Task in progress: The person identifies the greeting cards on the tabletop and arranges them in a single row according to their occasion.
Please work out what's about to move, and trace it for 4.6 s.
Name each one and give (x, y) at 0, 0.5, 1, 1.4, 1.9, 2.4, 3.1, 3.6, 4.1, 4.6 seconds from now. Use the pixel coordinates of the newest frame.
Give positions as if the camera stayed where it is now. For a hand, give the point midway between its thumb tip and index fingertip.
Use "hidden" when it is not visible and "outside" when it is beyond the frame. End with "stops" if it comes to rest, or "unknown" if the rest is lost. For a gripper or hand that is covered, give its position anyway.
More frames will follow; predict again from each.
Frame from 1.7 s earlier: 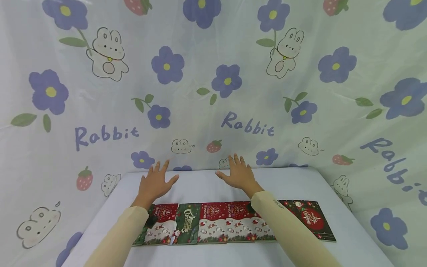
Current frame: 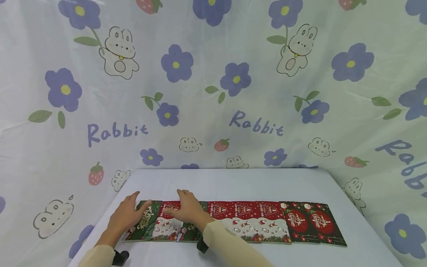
green Christmas card: (143, 221) (143, 221) (143, 221) (143, 221) (138, 217) (138, 216) (136, 216) (135, 217) (134, 217) (132, 216)
left hand: (135, 198) (131, 202) (128, 205) stops
right hand: (163, 201) (153, 208) (146, 213) (144, 214) (143, 213) (141, 214) (143, 215) stops

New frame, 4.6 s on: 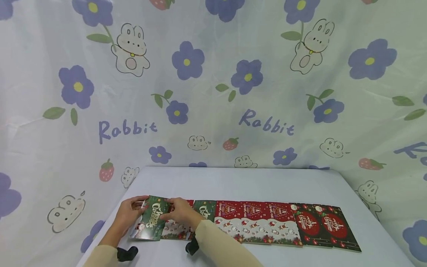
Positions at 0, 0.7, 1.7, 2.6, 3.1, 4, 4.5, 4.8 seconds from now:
green Christmas card: (150, 218) (150, 219) (154, 216) (162, 207) (165, 203) (164, 201) (165, 197) (165, 197)
left hand: (138, 205) (138, 206) (139, 204) (142, 209) (143, 215) (139, 212) (141, 208) (141, 207)
right hand: (154, 211) (154, 210) (157, 202) (166, 196) (169, 193) (167, 199) (164, 205) (164, 208)

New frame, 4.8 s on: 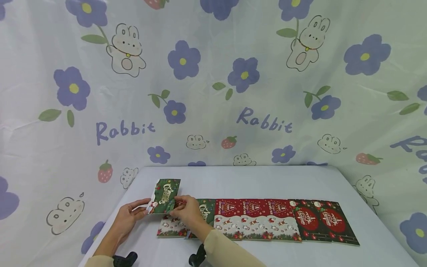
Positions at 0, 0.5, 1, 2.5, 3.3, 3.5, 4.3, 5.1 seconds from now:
green Christmas card: (164, 197) (164, 195) (164, 189) (168, 181) stops
left hand: (140, 207) (140, 207) (140, 201) (144, 191) (145, 192) (145, 192) (144, 191) (158, 185)
right hand: (164, 207) (164, 206) (164, 200) (168, 191) (166, 190) (165, 191) (165, 187) (181, 182)

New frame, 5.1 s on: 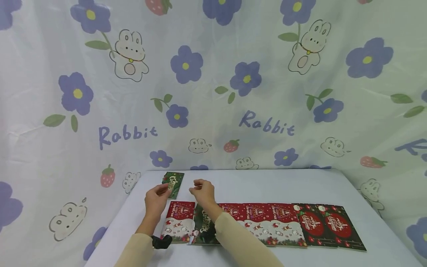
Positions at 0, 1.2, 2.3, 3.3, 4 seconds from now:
green Christmas card: (204, 224) (204, 224) (204, 224) (199, 210) (202, 206)
left hand: (161, 189) (190, 202) (187, 207) (187, 207) (189, 203)
right hand: (184, 186) (210, 199) (210, 207) (208, 203) (210, 201)

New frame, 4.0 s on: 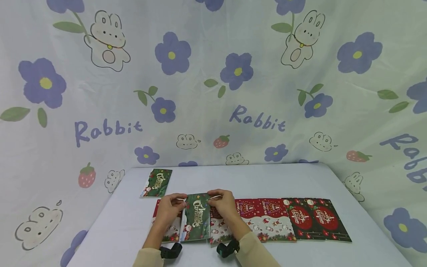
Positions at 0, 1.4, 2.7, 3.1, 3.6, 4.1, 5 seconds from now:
green Christmas card: (195, 217) (192, 210) (192, 198) (199, 191) (202, 189) (201, 190) (192, 182)
left hand: (178, 203) (173, 197) (169, 192) (179, 196) (182, 199) (181, 200) (171, 192)
right hand: (200, 199) (198, 200) (197, 203) (203, 197) (205, 196) (205, 197) (195, 190)

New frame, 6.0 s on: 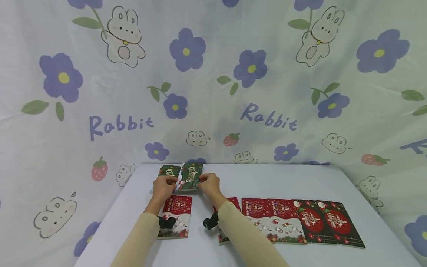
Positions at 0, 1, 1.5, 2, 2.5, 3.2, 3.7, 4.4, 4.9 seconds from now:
left hand: (168, 184) (169, 186) (169, 187) (169, 187) (169, 187) (170, 187) (170, 185) (172, 187) (163, 194)
right hand: (190, 183) (190, 186) (190, 186) (190, 186) (189, 187) (188, 187) (189, 187) (186, 190) (181, 198)

